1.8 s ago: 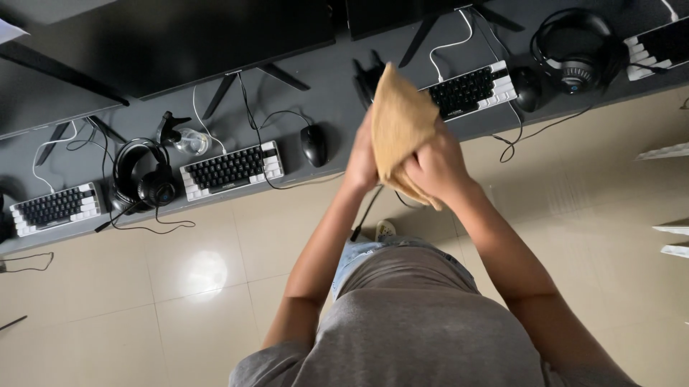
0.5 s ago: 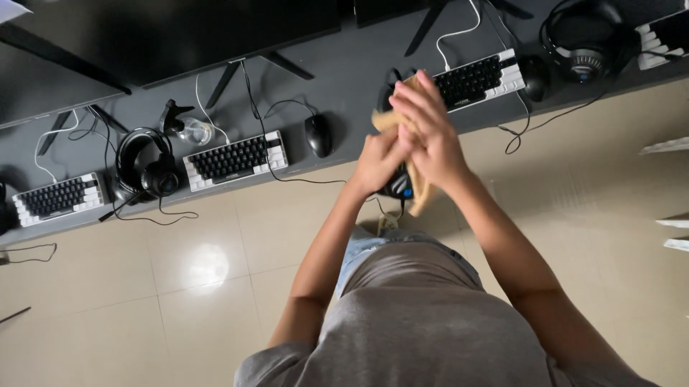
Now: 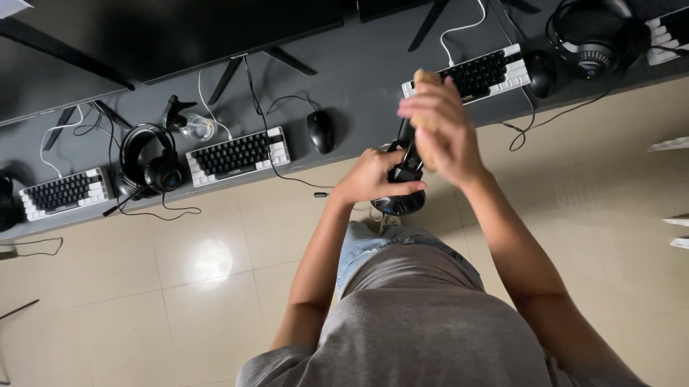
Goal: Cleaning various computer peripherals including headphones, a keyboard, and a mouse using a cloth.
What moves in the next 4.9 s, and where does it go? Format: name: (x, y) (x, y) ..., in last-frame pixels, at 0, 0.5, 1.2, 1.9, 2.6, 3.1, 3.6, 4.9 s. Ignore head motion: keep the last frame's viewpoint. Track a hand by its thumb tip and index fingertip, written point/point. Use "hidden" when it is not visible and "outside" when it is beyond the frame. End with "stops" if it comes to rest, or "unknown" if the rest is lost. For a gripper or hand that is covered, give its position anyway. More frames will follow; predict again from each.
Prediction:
black headset with microphone: (404, 161) (409, 162) (393, 134) (427, 102) (398, 107) (395, 131) (395, 134) (462, 177)
tan cleaning cloth: (426, 118) (435, 124) (418, 177) (458, 143) (430, 150) (434, 171) (431, 180) (408, 160)
left hand: (419, 189)/(405, 175) (412, 194)/(403, 179) (382, 159)/(376, 151) (398, 143)/(390, 105) (379, 129)/(424, 133) (414, 173)/(411, 144) (397, 167)/(392, 144) (419, 198)/(407, 177)
right hand: (423, 121)/(407, 116) (437, 97)/(407, 105) (435, 131)/(398, 138) (494, 118)/(469, 118) (371, 190)/(391, 144) (439, 118)/(444, 90) (444, 148)/(410, 136) (389, 114)/(388, 129)

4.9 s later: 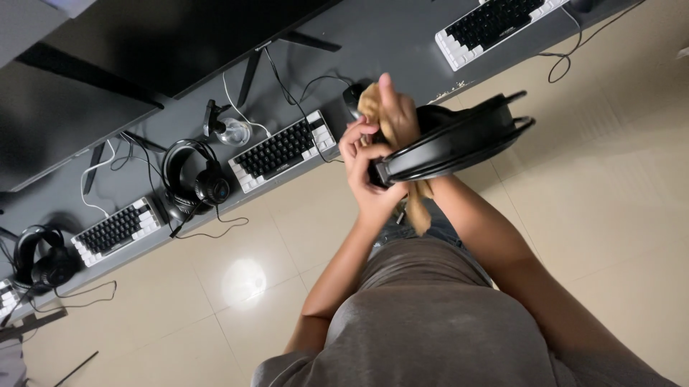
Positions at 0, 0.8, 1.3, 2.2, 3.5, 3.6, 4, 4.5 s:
black headset with microphone: (444, 140) (378, 93) (367, 114) (353, 124) (396, 121) (391, 110) (391, 108) (379, 87)
tan cleaning cloth: (393, 140) (371, 141) (405, 157) (440, 117) (389, 149) (389, 150) (385, 152) (386, 135)
left hand: (408, 172)/(390, 155) (348, 128)/(345, 112) (334, 144)/(349, 130) (324, 151)/(346, 138) (366, 165)/(353, 143) (351, 155)/(340, 135) (338, 141)/(339, 123) (337, 132)/(347, 111)
right hand: (362, 101)/(366, 115) (372, 151)/(368, 126) (384, 146)/(390, 127) (483, 98)/(463, 82) (346, 158)/(342, 136) (348, 157)/(341, 140) (366, 173)/(364, 177) (347, 167)/(355, 151)

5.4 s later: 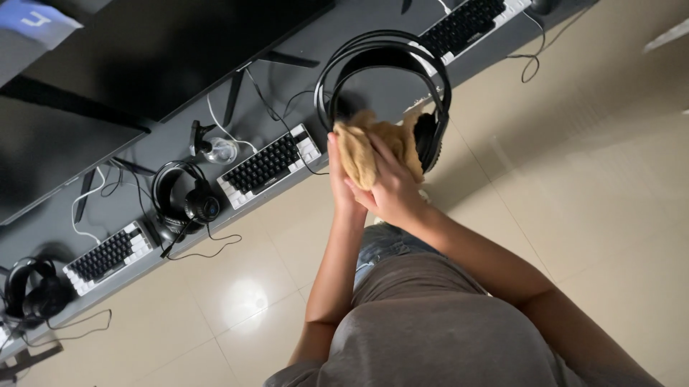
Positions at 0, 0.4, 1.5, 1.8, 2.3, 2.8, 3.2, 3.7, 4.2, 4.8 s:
black headset with microphone: (384, 99) (382, 129) (388, 157) (391, 159) (395, 160) (395, 156) (394, 149) (393, 144) (344, 147) (312, 138)
tan cleaning cloth: (372, 151) (409, 156) (390, 144) (405, 137) (401, 141) (410, 141) (406, 141) (430, 136) (400, 145) (360, 149)
left hand: (330, 139)/(350, 129) (363, 152)/(353, 148) (385, 176)/(374, 152) (391, 177)/(379, 157) (403, 170)/(393, 149) (407, 174)/(394, 153) (402, 161)/(386, 145) (381, 142)/(372, 132) (316, 128)/(316, 126) (316, 99)/(304, 114)
right hand: (346, 182)/(346, 148) (423, 125)/(409, 123) (385, 165)/(381, 141) (412, 132)/(408, 115) (402, 161)/(397, 143) (419, 143)/(404, 142) (420, 134)/(410, 121) (467, 109)/(448, 109) (384, 165)/(388, 151) (344, 164)/(344, 143)

